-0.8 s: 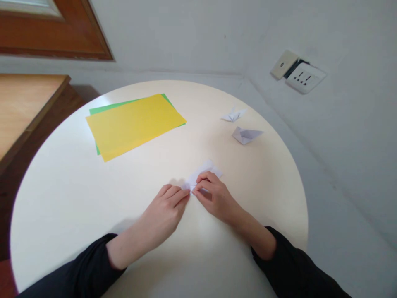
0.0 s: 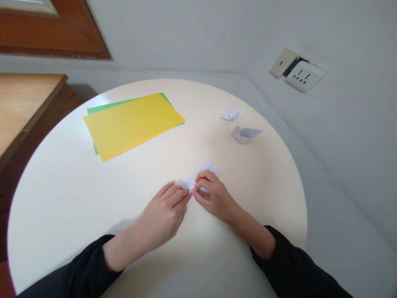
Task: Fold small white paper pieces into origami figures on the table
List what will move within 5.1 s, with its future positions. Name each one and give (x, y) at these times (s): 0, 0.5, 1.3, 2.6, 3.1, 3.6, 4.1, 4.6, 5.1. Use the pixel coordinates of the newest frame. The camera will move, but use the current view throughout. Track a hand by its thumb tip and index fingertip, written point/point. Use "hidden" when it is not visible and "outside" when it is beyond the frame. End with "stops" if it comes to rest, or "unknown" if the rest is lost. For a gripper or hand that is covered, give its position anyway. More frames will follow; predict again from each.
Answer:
white paper piece with a pointed end: (200, 175) (200, 176) (201, 181) (206, 207) stops
left hand: (186, 204)/(195, 197) (185, 205)/(193, 198) (185, 203)/(191, 194) (184, 216)/(192, 201) stops
right hand: (195, 190)/(195, 193) (197, 188)/(198, 191) (205, 184)/(199, 179) (195, 189)/(197, 189) (194, 188)/(196, 194) (197, 190)/(194, 196) stops

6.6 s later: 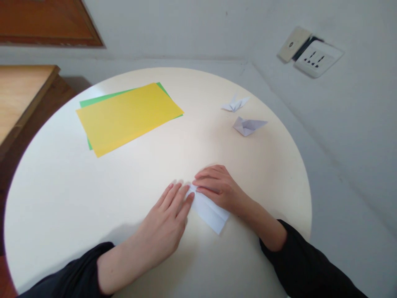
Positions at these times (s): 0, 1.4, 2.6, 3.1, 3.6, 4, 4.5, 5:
left hand: (182, 214)/(192, 195) (186, 214)/(192, 196) (185, 214)/(194, 196) (188, 208)/(195, 197) (193, 194)/(194, 193) (191, 194)/(192, 195) (188, 193)/(192, 196) (191, 195)/(192, 200)
right hand: (197, 187)/(193, 186) (195, 185)/(193, 190) (201, 187)/(191, 188) (201, 189)/(195, 193) stops

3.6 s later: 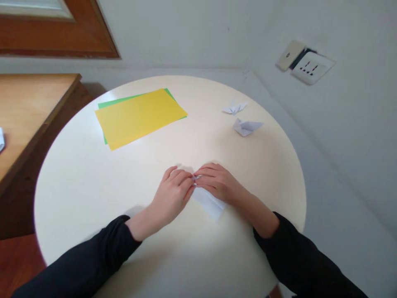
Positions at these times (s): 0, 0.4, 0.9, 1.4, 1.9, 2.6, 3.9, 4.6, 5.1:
white paper piece with a pointed end: (207, 195) (206, 194) (204, 195) (204, 197) (206, 197) (206, 196) (207, 191) (201, 183) (201, 180)
left hand: (194, 184)/(195, 184) (193, 184)/(193, 186) (190, 183)/(193, 187) (192, 185)/(193, 190) (194, 190)/(194, 193) (192, 193)/(199, 189) (189, 192)/(196, 183) (188, 191)/(189, 190) (188, 190)/(190, 188)
right hand: (197, 182)/(196, 185) (197, 182)/(195, 185) (196, 182)/(194, 185) (196, 180)/(193, 185) (199, 180)/(196, 179) (199, 179)/(199, 178) (210, 165)/(208, 164) (195, 195)/(191, 188) (196, 194)/(191, 184)

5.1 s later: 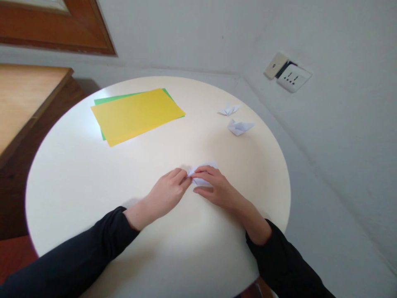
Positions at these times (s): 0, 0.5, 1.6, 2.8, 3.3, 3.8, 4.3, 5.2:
white paper piece with a pointed end: (200, 175) (199, 172) (192, 167) (195, 170) (192, 170) (189, 169) stops
left hand: (188, 184)/(189, 183) (189, 180)/(189, 182) (179, 170)/(182, 167) (179, 190)/(185, 174) (178, 189)/(181, 174) stops
right hand: (196, 188)/(191, 178) (196, 177)/(193, 181) (187, 169)/(194, 170) (203, 181)/(195, 172) (191, 171)/(188, 165) (186, 168)/(185, 169) (184, 169)/(187, 172) (185, 173)/(185, 177)

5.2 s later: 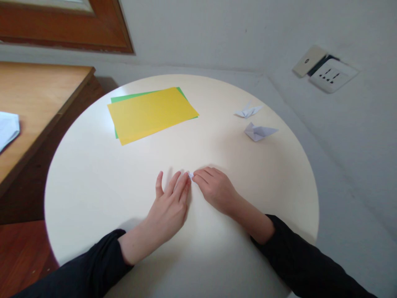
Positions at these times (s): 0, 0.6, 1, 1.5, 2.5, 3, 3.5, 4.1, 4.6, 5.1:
white paper piece with a pointed end: (197, 178) (197, 178) (197, 179) (197, 179) (199, 179) (204, 184) (202, 180) (202, 181) (203, 182) (205, 185)
left hand: (184, 197)/(190, 180) (185, 197)/(192, 181) (184, 196)/(190, 181) (184, 196)/(190, 180) (188, 195)/(192, 177) (187, 196)/(194, 178) (187, 196)/(194, 180) (186, 196)/(194, 180) (186, 195)/(195, 180) (191, 179)/(191, 172)
right hand: (194, 180)/(194, 183) (195, 180)/(193, 184) (195, 181)/(194, 185) (195, 180)/(195, 183) (196, 180)/(195, 184) (217, 189)/(205, 182) (201, 189)/(195, 181) (204, 186)/(198, 180) (214, 190)/(206, 184) (204, 192)/(207, 181)

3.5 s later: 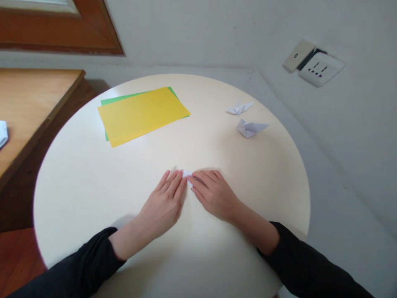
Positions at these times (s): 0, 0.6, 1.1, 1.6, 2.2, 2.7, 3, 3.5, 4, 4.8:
white paper piece with a pointed end: (194, 179) (193, 180) (194, 181) (197, 184) (197, 177) (199, 176) (198, 185) stops
left hand: (178, 196)/(187, 179) (178, 196)/(186, 179) (178, 195)/(187, 179) (182, 178)/(183, 171) (180, 177)/(182, 176) (185, 179)/(184, 184) (187, 187)/(186, 191) stops
right hand: (192, 188)/(186, 180) (196, 185)/(190, 179) (206, 188)/(198, 183) (196, 191)/(198, 180) (204, 184)/(202, 185) (202, 180)/(201, 173) (195, 184)/(192, 186) (192, 190)/(191, 190) (192, 192)/(193, 197) (190, 188)/(188, 193)

